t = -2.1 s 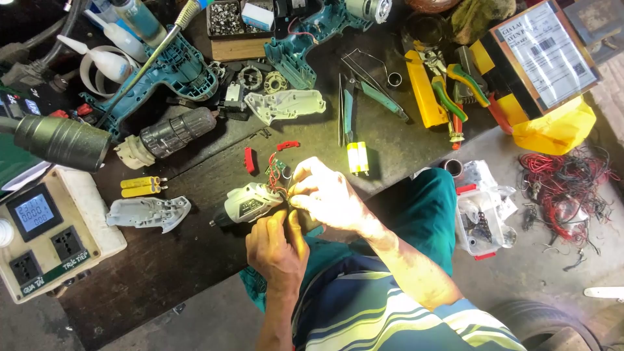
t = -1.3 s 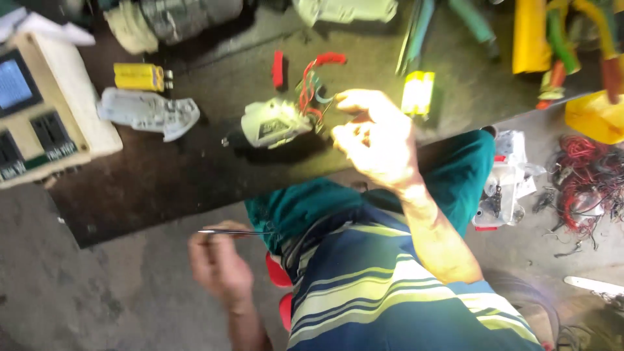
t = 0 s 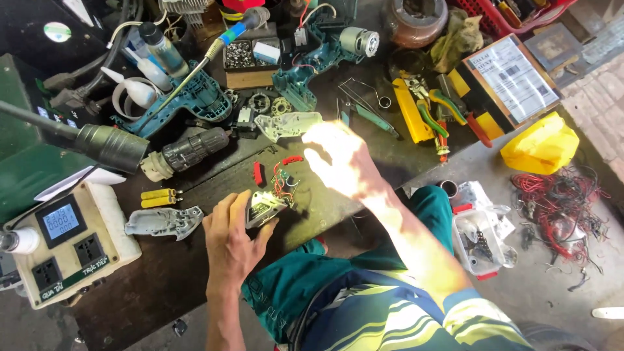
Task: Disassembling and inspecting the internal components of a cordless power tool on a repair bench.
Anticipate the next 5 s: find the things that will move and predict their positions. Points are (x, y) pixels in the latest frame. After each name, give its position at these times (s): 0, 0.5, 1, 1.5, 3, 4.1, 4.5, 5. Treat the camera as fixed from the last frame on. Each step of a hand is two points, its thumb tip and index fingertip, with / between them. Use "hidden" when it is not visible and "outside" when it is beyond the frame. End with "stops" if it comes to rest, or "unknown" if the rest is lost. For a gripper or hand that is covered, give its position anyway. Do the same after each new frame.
white screwdriver motor head with wired circuit board: (261, 208) (250, 237) (253, 251) (257, 247) (208, 264) (215, 265) stops
white plastic handle shell half: (288, 125) (289, 135) (314, 197) (304, 207) (283, 221) (281, 223) stops
left hand: (277, 220)/(248, 196) (262, 250)/(239, 223) (264, 254)/(245, 238) (262, 260)/(249, 230) (223, 278)/(194, 252) (228, 278)/(201, 252) (227, 278)/(201, 252) (226, 272)/(202, 252)
right hand: (310, 152)/(307, 142) (312, 143)/(300, 140) (335, 203)/(324, 198) (324, 220)/(317, 210) (302, 224)/(299, 197) (299, 232)/(295, 199) (300, 228)/(294, 202) (304, 225)/(298, 208)

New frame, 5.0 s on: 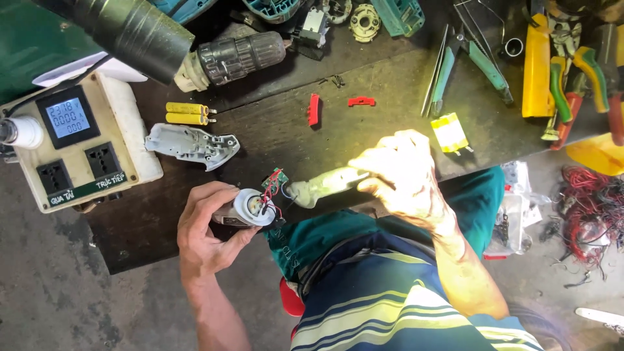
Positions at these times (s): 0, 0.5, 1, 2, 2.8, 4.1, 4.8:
white plastic handle shell half: (328, 183) (328, 172) (329, 166) (326, 164) (372, 68) (380, 62) (380, 62)
white plastic handle shell half: (192, 145) (192, 145) (192, 145) (192, 145) (193, 147) (349, 172) (346, 183)
left hand: (258, 221)/(234, 194) (259, 220)/(238, 195) (258, 227)/(235, 196) (260, 227)/(238, 194) (209, 168)/(201, 175) (302, 190)/(302, 174) (278, 220)/(254, 183)
right hand: (358, 187)/(355, 165) (340, 181)/(347, 150) (359, 176)/(356, 168) (353, 181)/(347, 170) (374, 96)/(387, 91) (370, 172)/(373, 131) (363, 194)/(363, 145)

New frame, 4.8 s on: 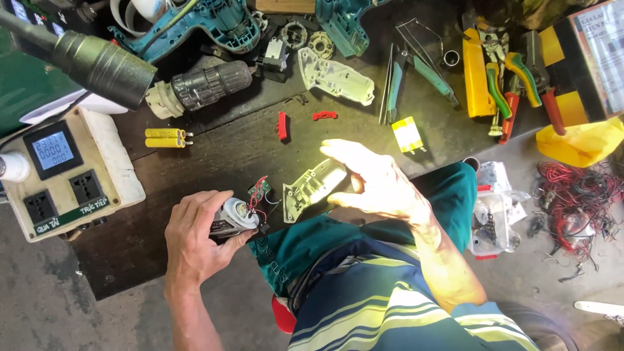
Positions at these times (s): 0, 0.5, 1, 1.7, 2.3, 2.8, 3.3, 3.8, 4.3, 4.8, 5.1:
white screwdriver motor head with wired circuit board: (233, 218) (258, 219) (264, 209) (262, 202) (260, 202) (259, 207) (258, 205) (236, 199) (254, 205) (259, 210) (262, 210)
left hand: (254, 228)/(228, 194) (281, 232)/(256, 194) (283, 220)/(266, 182) (269, 221)/(275, 174) (268, 221)/(272, 180) (271, 223)/(274, 187) (270, 220)/(272, 182) (255, 213)/(253, 174) (277, 221)/(273, 181) (274, 224)/(279, 187) (277, 225)/(279, 186)
right hand: (331, 196)/(325, 151) (325, 193)/(316, 158) (325, 190)/(316, 157) (324, 184)/(309, 155) (323, 181)/(305, 155) (324, 179)/(305, 155) (324, 179)/(305, 156) (328, 182)/(305, 155) stops

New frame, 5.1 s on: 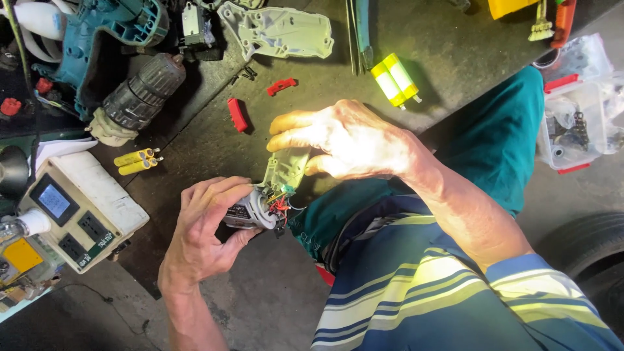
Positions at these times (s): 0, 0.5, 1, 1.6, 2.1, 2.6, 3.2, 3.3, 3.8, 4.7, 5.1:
white plastic handle shell half: (287, 170) (284, 170) (280, 173) (271, 170) (281, 169) (272, 171) (274, 175) (279, 173) (275, 174) (270, 174) (278, 168)
left hand: (261, 228)/(250, 189) (270, 233)/(251, 184) (271, 233)/(249, 186) (268, 229)/(245, 187) (266, 228)/(242, 190) (271, 229)/(248, 190) (270, 230)/(248, 195) (271, 230)/(249, 194) stops
right hand: (311, 165)/(271, 144) (310, 170)/(269, 148) (306, 180)/(266, 148) (284, 203)/(281, 199) (297, 209)/(292, 198) (294, 211)/(280, 204) (285, 217)/(276, 216) (291, 211)/(282, 212) (292, 217)/(291, 214) (288, 206)/(274, 204) (287, 187)/(275, 179)

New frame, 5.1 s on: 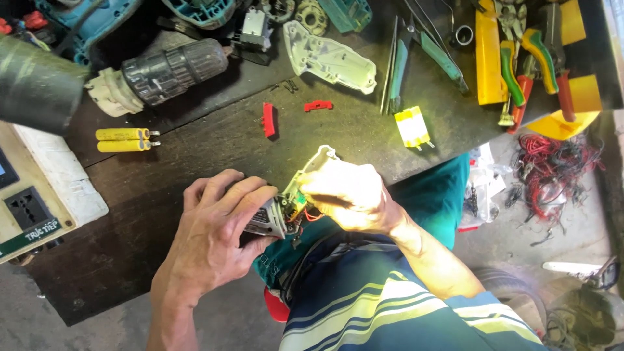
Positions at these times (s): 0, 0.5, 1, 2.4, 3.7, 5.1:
white screwdriver motor head with wired circuit board: (264, 218) (280, 210) (272, 195) (255, 224) (251, 225) (234, 235)
white plastic handle shell half: (309, 175) (315, 180) (321, 181) (302, 201) (289, 211) (303, 204)
left hand: (275, 239)/(272, 192) (310, 215)/(293, 207) (296, 207)/(290, 201) (264, 241)/(264, 199) (261, 239)/(262, 202) (249, 255)/(231, 207)
right hand: (312, 196)/(306, 186) (326, 196)/(320, 163) (330, 188)/(313, 168) (319, 202)/(301, 180) (293, 208)/(284, 197) (317, 210)/(307, 181)

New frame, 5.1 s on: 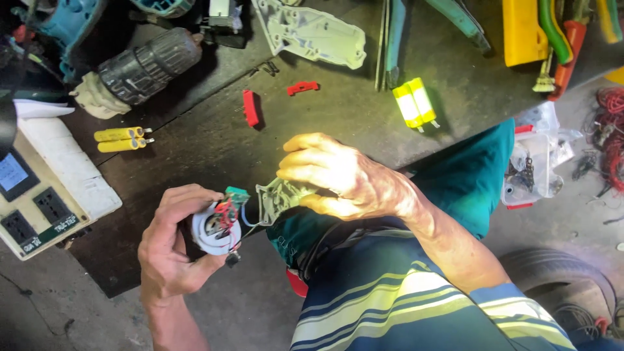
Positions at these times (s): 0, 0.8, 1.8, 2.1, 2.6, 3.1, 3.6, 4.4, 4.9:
white screwdriver motor head with wired circuit board: (215, 229) (236, 220) (231, 214) (225, 204) (224, 202) (215, 204) (206, 209) (208, 205) (217, 198)
left hand: (230, 248)/(211, 202) (255, 236)/(236, 195) (255, 221)/(242, 191) (259, 208)/(255, 209) (276, 216)/(261, 212) (277, 224)/(265, 224) (267, 224)/(259, 224) (264, 211)/(252, 214) (266, 212)/(257, 212)
right hand: (299, 202)/(284, 173) (286, 203)/(267, 177) (291, 196)/(268, 179) (292, 194)/(270, 177) (301, 197)/(276, 171) (293, 196)/(280, 175) (289, 200)/(282, 179) (286, 202)/(272, 172) (293, 201)/(275, 178)

